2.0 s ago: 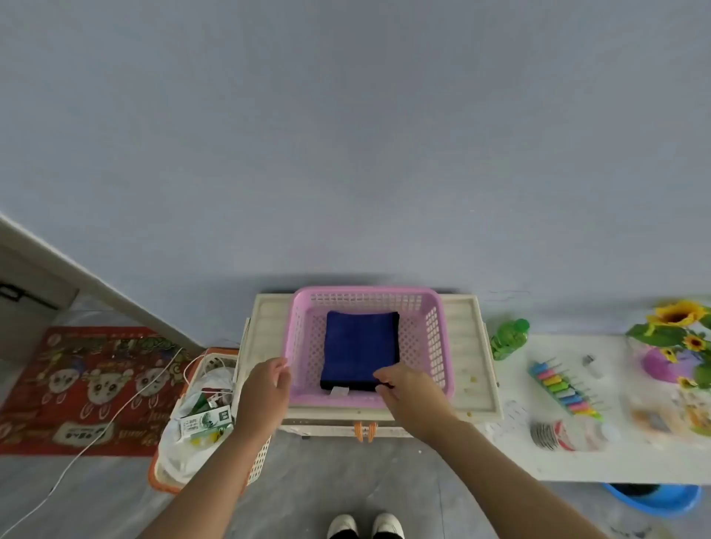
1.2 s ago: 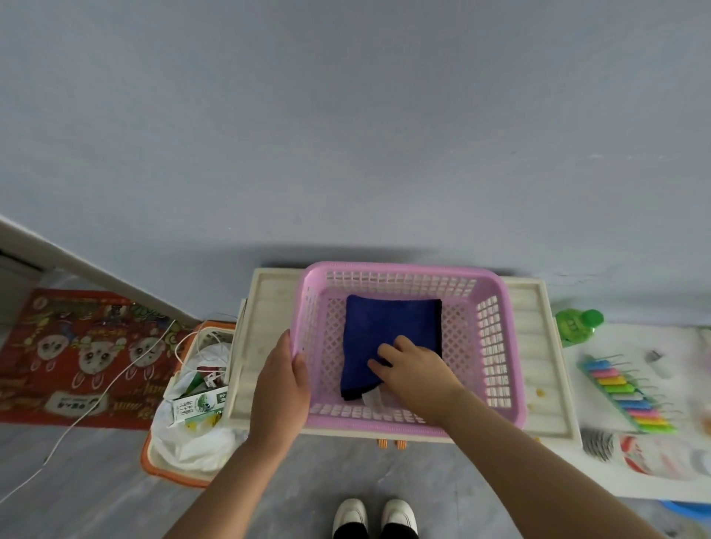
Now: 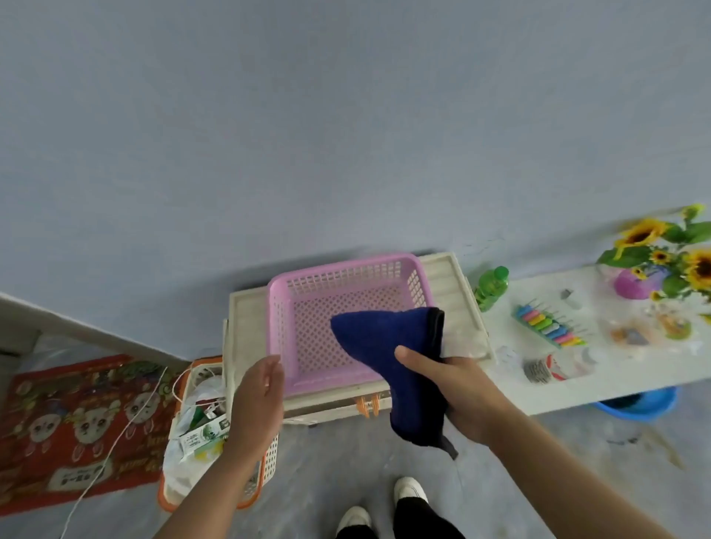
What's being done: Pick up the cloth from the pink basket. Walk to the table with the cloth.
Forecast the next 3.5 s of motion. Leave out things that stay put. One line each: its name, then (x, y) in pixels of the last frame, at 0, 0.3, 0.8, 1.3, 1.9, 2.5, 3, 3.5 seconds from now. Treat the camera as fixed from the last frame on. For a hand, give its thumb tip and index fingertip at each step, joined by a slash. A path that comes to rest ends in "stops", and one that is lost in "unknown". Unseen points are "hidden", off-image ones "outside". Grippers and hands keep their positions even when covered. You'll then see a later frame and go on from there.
blue cloth with black trim: (404, 358) (442, 488) outside outside outside hidden hidden hidden
left hand: (280, 360)/(283, 352) (303, 457)/(315, 455) outside outside outside outside unknown
right hand: (394, 360)/(393, 354) (449, 462)/(442, 462) outside outside outside unknown

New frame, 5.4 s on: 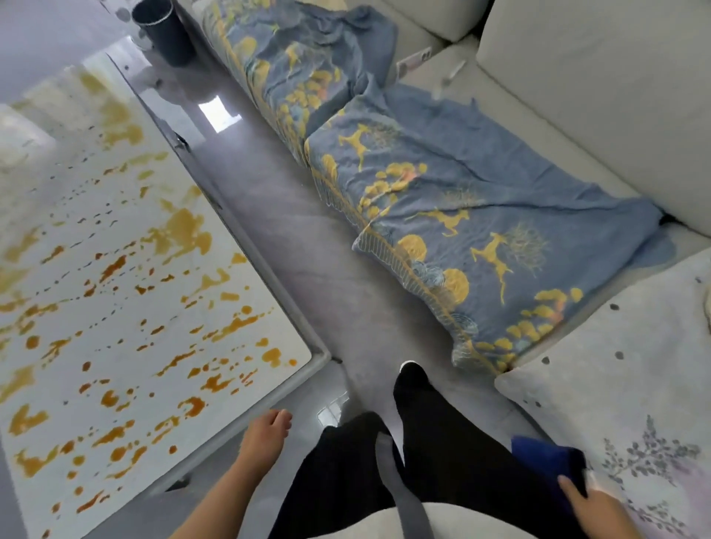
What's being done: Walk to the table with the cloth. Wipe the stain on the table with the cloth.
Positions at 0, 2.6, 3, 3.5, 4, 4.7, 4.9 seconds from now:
blue cloth with black trim: (549, 465) (209, 325) (260, 343) (276, 342) (264, 349) (233, 319) (235, 302)
left hand: (287, 413)/(295, 428) (230, 407)/(214, 424) stops
right hand: (561, 488)/(574, 514) (224, 324)/(227, 326) (285, 348)/(281, 354) (301, 357)/(273, 368) (278, 366)/(258, 376) (249, 341)/(227, 344) (253, 328)/(230, 326)

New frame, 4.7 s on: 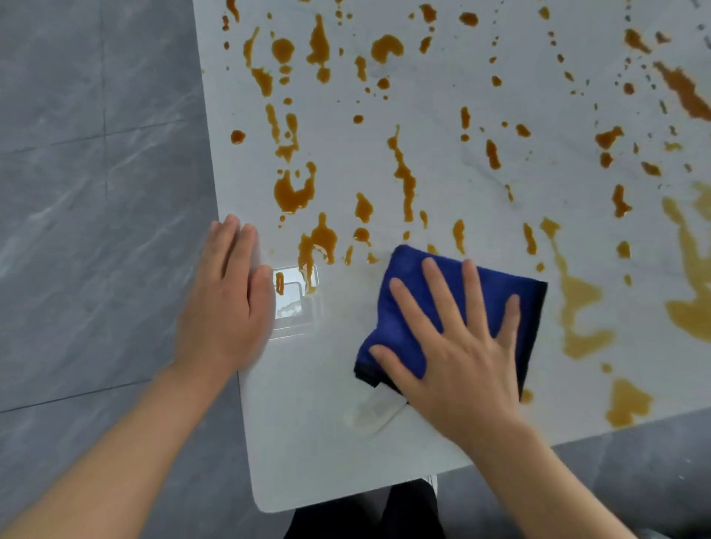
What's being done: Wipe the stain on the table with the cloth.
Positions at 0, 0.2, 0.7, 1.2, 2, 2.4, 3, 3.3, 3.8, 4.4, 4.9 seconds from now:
blue cloth with black trim: (453, 328) (498, 353) (564, 310) (548, 304) (628, 275) (604, 320) (565, 247) (574, 271) (351, 288) (341, 248) (395, 217)
right hand: (379, 348)/(400, 287) (406, 374)/(440, 309) (485, 319)/(508, 257) (471, 316)/(484, 255) (550, 274)/(568, 213) (520, 334)/(531, 273) (498, 242)/(512, 190) (505, 267)/(510, 219) (290, 316)/(295, 264) (283, 273)/(283, 227) (328, 235)/(343, 186)

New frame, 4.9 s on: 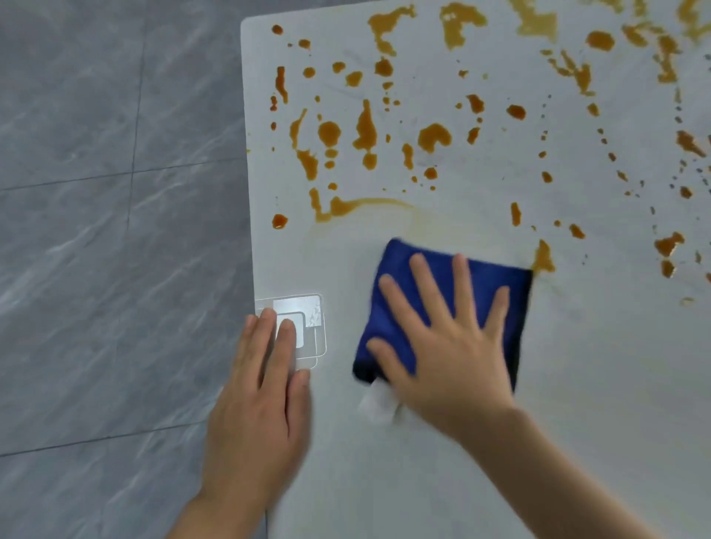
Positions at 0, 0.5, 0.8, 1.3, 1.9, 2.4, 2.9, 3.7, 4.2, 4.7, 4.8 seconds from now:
blue cloth with black trim: (444, 322) (441, 237) (442, 305) (578, 278) (648, 244) (652, 246) outside (639, 324) (590, 300) (372, 253) (347, 240)
left hand: (299, 366)/(286, 322) (301, 368)/(285, 324) (303, 359)/(285, 326) (311, 361)/(284, 329) (313, 360)/(286, 324) (305, 365)/(278, 320) (314, 358)/(283, 328) (305, 283)/(257, 239) (293, 169)/(279, 150) (279, 177)/(276, 143) (277, 180)/(277, 145)
right hand: (372, 338)/(386, 279) (383, 240)/(395, 189) (368, 318)/(385, 256) (505, 274)/(524, 221) (583, 235)/(596, 191) (585, 235)/(588, 191) (651, 363)/(675, 296) (560, 325)/(563, 316) (508, 306)/(517, 284) (311, 275)/(317, 235) (287, 257)/(293, 219)

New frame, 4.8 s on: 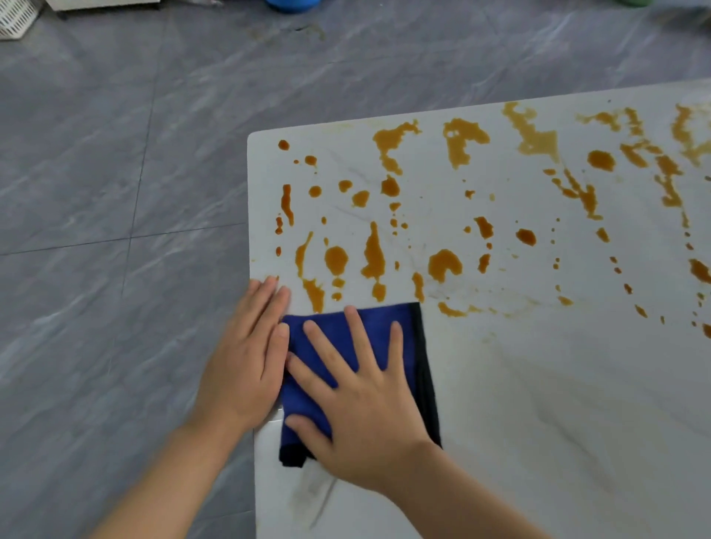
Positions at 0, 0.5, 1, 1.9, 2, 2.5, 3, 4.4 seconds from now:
blue cloth with black trim: (355, 383) (398, 305) (353, 279) (518, 304) (481, 329) (592, 259) (609, 228) (350, 267)
left hand: (282, 323)/(282, 279) (288, 324)/(286, 283) (292, 322)/(282, 281) (302, 329)/(285, 286) (305, 327)/(286, 283) (304, 329)/(286, 288) (308, 321)/(283, 287) (311, 315)/(284, 287)
right hand: (291, 413)/(298, 355) (338, 314)/(346, 261) (299, 293)/(295, 245) (455, 303)/(470, 256) (417, 337)/(431, 285) (536, 249)/(549, 212) (553, 216)/(560, 184) (306, 293)/(281, 256)

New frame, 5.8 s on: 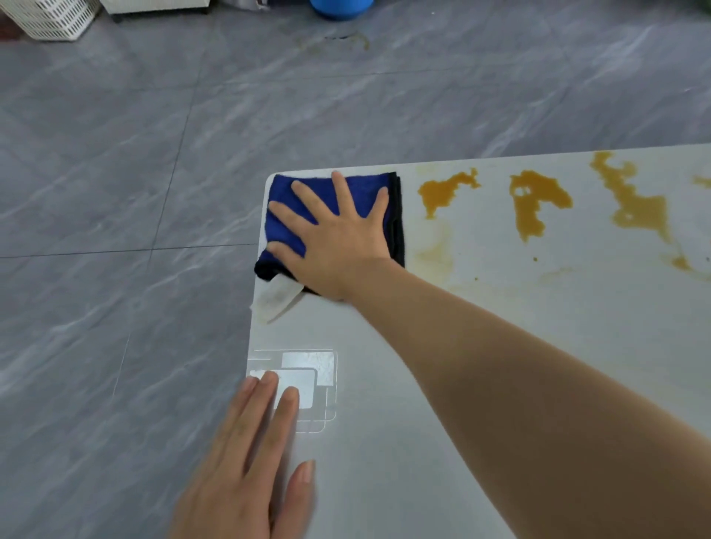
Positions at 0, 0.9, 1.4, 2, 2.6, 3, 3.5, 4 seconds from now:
blue cloth with black trim: (333, 231) (506, 222) (527, 206) (480, 271) (597, 225) (670, 238) (545, 307) outside
left hand: (315, 449)/(307, 395) (319, 441)/(310, 391) (323, 436)/(311, 388) (315, 450)/(293, 381) (315, 451)/(305, 374) (316, 448)/(296, 386) (316, 446)/(289, 383) (313, 454)/(286, 383)
right hand: (268, 241)/(269, 196) (442, 217)/(453, 174) (467, 194)/(473, 156) (420, 282)/(412, 229) (531, 214)/(533, 174) (600, 218)/(611, 181) (481, 309)/(472, 255) (706, 379)/outside

